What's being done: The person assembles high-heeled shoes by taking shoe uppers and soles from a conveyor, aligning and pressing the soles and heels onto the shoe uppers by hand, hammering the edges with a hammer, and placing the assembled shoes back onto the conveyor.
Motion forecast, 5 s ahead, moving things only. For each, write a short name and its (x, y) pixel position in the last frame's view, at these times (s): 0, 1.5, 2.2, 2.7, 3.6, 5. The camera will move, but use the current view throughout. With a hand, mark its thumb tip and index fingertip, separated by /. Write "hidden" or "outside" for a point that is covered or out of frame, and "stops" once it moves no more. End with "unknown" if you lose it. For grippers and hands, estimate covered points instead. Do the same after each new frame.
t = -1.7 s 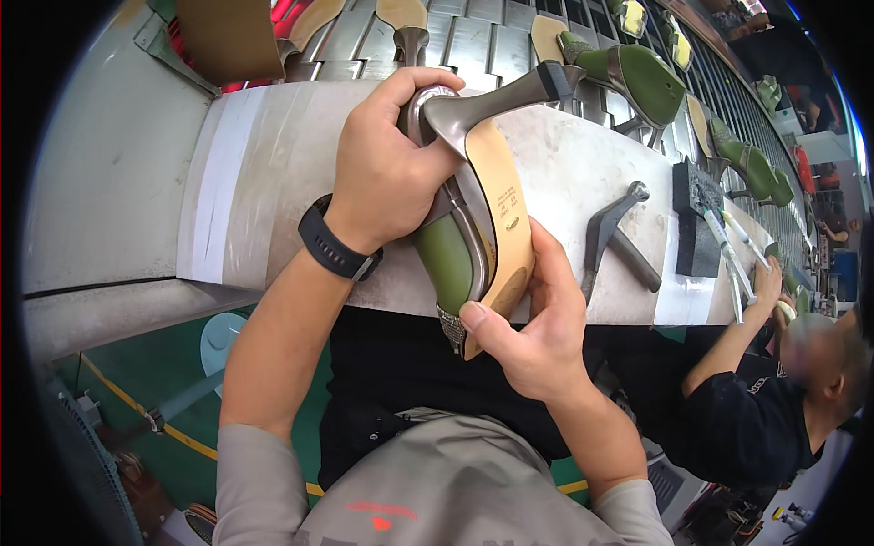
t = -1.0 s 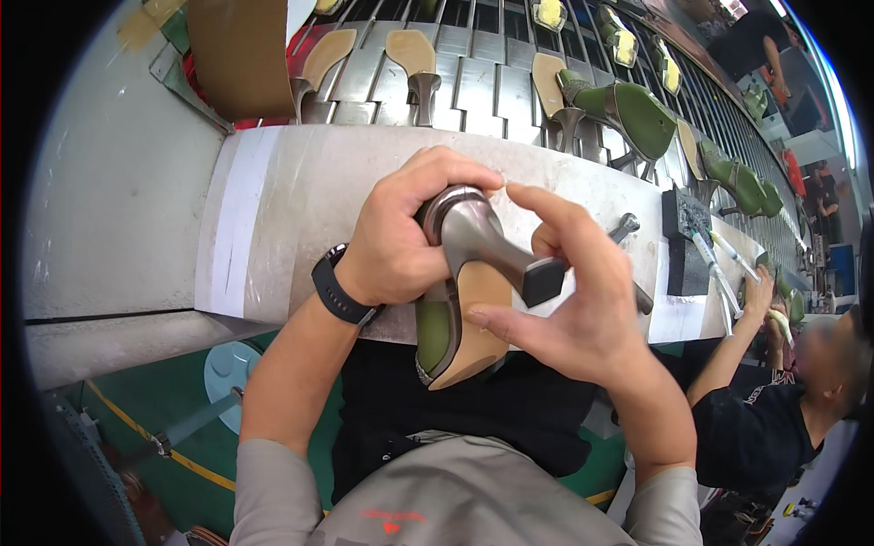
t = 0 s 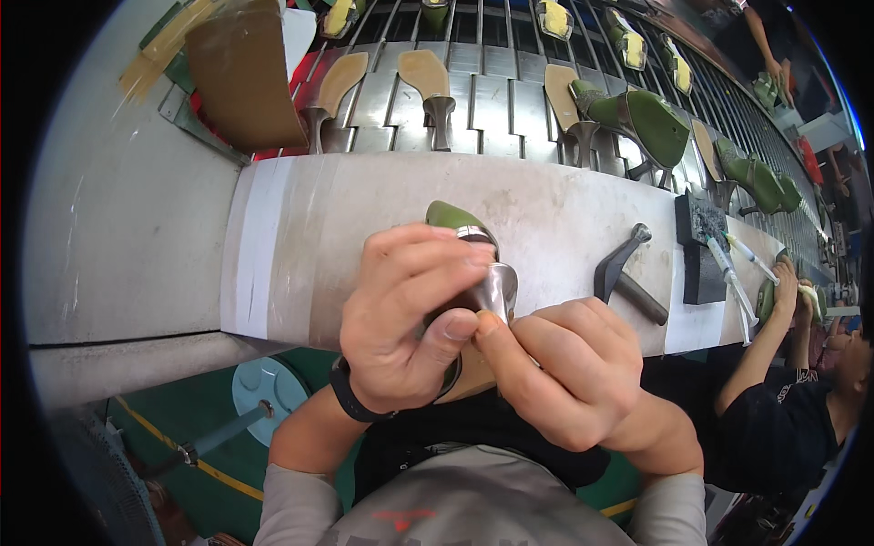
green high-heeled shoe with tan sole and silver heel: (467, 300) (427, 309) (470, 297) (475, 293) (484, 294) (410, 308)
left hand: (468, 308)/(475, 254) (399, 187)/(470, 231) (468, 138)/(481, 170) (488, 160)/(490, 178) (504, 171)/(501, 181) (404, 361)/(356, 263)
right hand: (497, 346)/(491, 312) (461, 325)/(435, 283) (474, 208)/(515, 217) (491, 233)/(527, 220) (480, 256)/(484, 238) (454, 320)/(462, 249)

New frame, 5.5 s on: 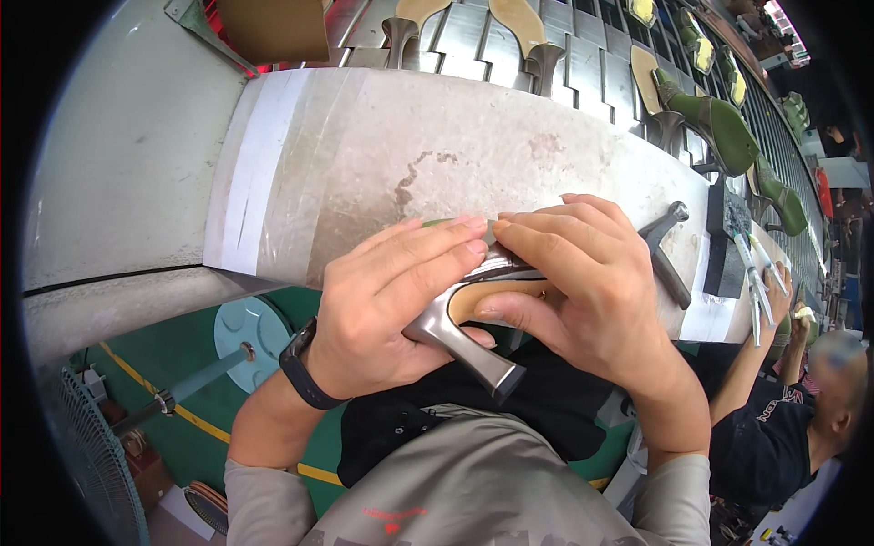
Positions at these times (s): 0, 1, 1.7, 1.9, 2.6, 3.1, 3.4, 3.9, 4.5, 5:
green high-heeled shoe with tan sole and silver heel: (478, 280) (535, 309) (516, 420) (518, 418) (519, 418) (525, 412) (527, 262) (545, 245) (551, 241) (532, 241)
black cobbler's hammer: (661, 248) (661, 248) (661, 248) (661, 248) (661, 248) (661, 248) (661, 248) (652, 255) (642, 300) (565, 312)
left hand: (493, 334)/(483, 238) (499, 459)/(484, 334) (486, 431)/(507, 385) (494, 433)/(505, 383) (520, 447)/(506, 379) (534, 445)/(506, 373) (542, 315)/(542, 189) (559, 274)/(551, 167) (516, 293)/(567, 182) (473, 230)/(515, 184)
right hand: (493, 301)/(508, 227) (545, 362)/(503, 285) (487, 485)/(474, 428) (477, 485)/(471, 425) (506, 471)/(492, 418) (492, 480)/(486, 417) (531, 316)/(514, 313) (645, 270)/(645, 214) (566, 330)/(597, 285) (518, 364)/(534, 317)

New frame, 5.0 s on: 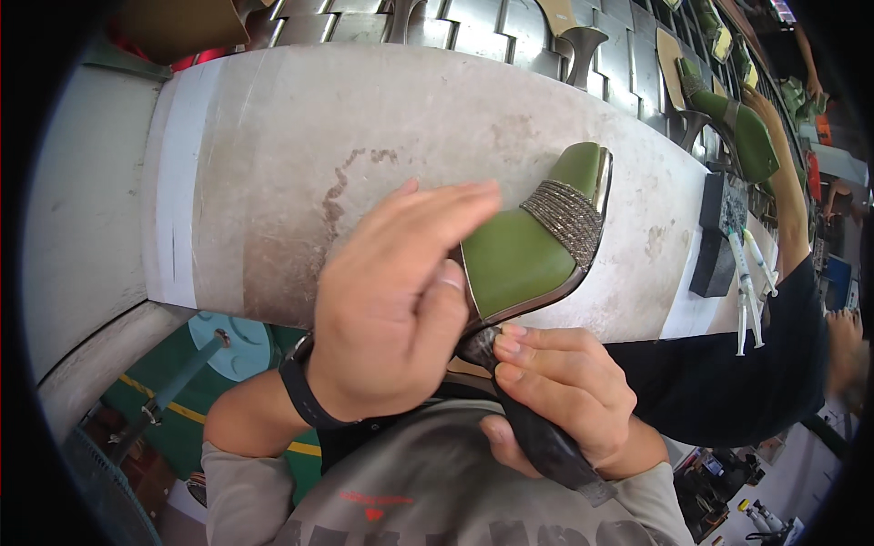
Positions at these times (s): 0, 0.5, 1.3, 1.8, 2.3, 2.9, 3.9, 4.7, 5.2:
green high-heeled shoe with tan sole and silver heel: (505, 273) (490, 262) (493, 247) (522, 236) (520, 216) (605, 360) (400, 333) (389, 271) (389, 263)
black cobbler's hammer: (539, 423) (531, 408) (566, 388) (697, 266) (660, 144) outside (577, 504) (547, 458) (594, 368)
left hand: (431, 257)/(485, 197) (472, 222)/(479, 181) (493, 240)/(480, 172) (520, 271)/(536, 144) (536, 248)/(536, 94) (657, 374)/(775, 312) (490, 387)/(469, 399) (456, 355)/(450, 354) (457, 366)/(460, 366)
right hand: (488, 400)/(506, 360) (477, 392)/(500, 352) (499, 372)/(517, 324) (645, 249)/(648, 214) (618, 105)/(604, 98) outside/(710, 527) (517, 492)/(533, 472) (495, 445)/(516, 417) (541, 378)/(544, 334)

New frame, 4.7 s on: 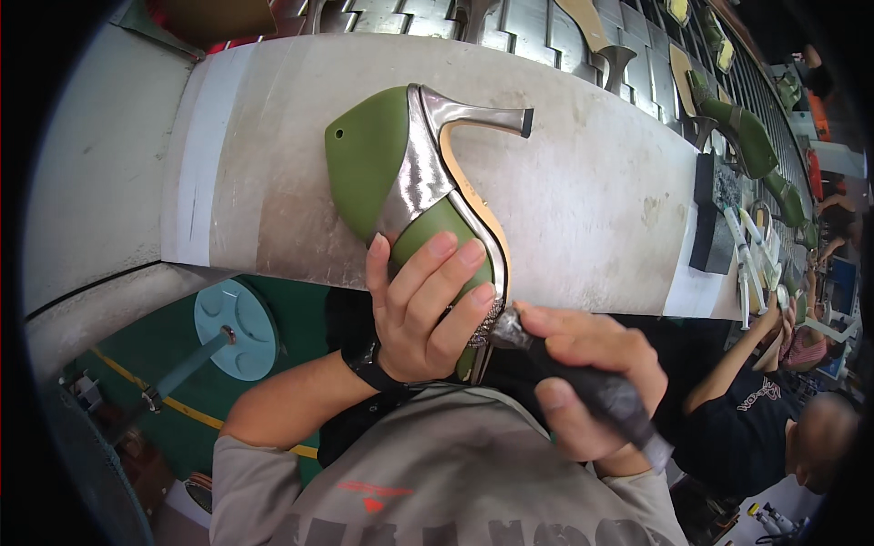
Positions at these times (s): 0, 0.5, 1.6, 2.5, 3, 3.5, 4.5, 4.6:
green high-heeled shoe with tan sole and silver heel: (430, 212) (425, 210) (423, 208) (394, 204) (469, 125) outside stops
black cobbler's hammer: (584, 382) (621, 272) (560, 114) (601, 201) stops
tan sole with silver heel: hidden hidden hidden hidden hidden hidden (757, 115) (757, 84)
left hand: (487, 297)/(486, 285) (488, 310)/(494, 301) (488, 303)/(490, 290) (452, 312)/(359, 245) (276, 134)/(306, 86) (384, 203)/(375, 167) (426, 174)/(401, 138) (413, 179)/(394, 141)
right hand: (532, 377)/(553, 338) (576, 283)/(574, 249) (489, 154)/(492, 156) (565, 191)/(555, 161) (620, 156)/(517, 105) outside (759, 127)/(754, 123) (758, 104)/(752, 99)

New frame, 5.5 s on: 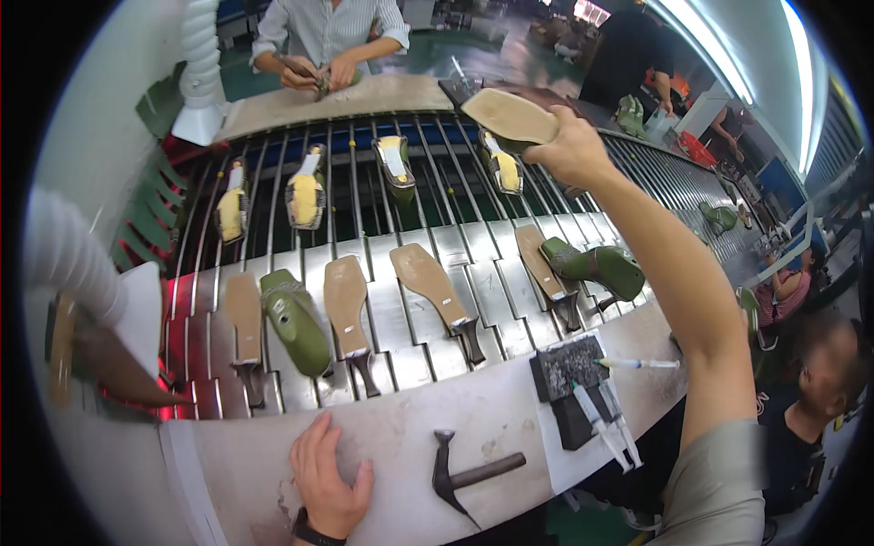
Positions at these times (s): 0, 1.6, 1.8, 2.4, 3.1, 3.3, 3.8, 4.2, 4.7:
tan sole with silver heel: (516, 120) (359, 453) (366, 464) (436, 523) outside outside outside outside outside
green shoe upper on last with glued underside: (567, 177) (275, 521) (270, 525) (269, 545) outside outside outside outside outside
left hand: (364, 464)/(336, 428) (247, 543)/(256, 490) (241, 545)/(246, 494) outside/(252, 512) outside outside outside unknown
right hand: (529, 152)/(556, 109) (356, 461)/(367, 482) (373, 482)/(383, 494) outside/(463, 545) outside outside outside outside outside

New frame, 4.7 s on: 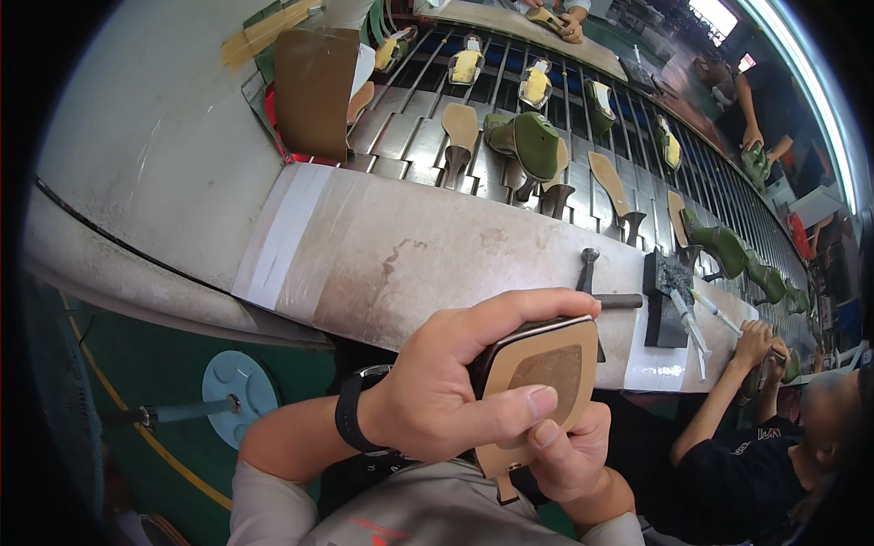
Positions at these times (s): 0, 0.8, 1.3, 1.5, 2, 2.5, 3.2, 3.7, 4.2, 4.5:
tan sole with silver heel: (533, 396) (568, 341) (538, 382) (494, 429) (416, 427) (460, 330) (473, 337) (471, 336) (477, 328) (479, 325)
green shoe upper on last with glued underside: (503, 355) (503, 354) (486, 341) (459, 361) (434, 356) (454, 276) (463, 279) (463, 278) (475, 268) (452, 280)
left hand: (534, 394)/(571, 300) (544, 257)/(578, 223) (499, 362)/(543, 270) (452, 396)/(496, 349) (389, 374)/(383, 333) (385, 332)/(383, 295) (403, 327)/(409, 306) (427, 331)/(438, 313) (444, 310)/(438, 297) (516, 246)/(515, 212)
right hand: (534, 418)/(508, 434) (587, 335)/(537, 332) (558, 391)/(528, 397) (506, 435)/(505, 456) (421, 450)/(436, 444) (447, 350)/(460, 342) (462, 344)/(476, 333) (483, 338)/(492, 323) (495, 328)/(500, 315) (570, 278)/(565, 253)

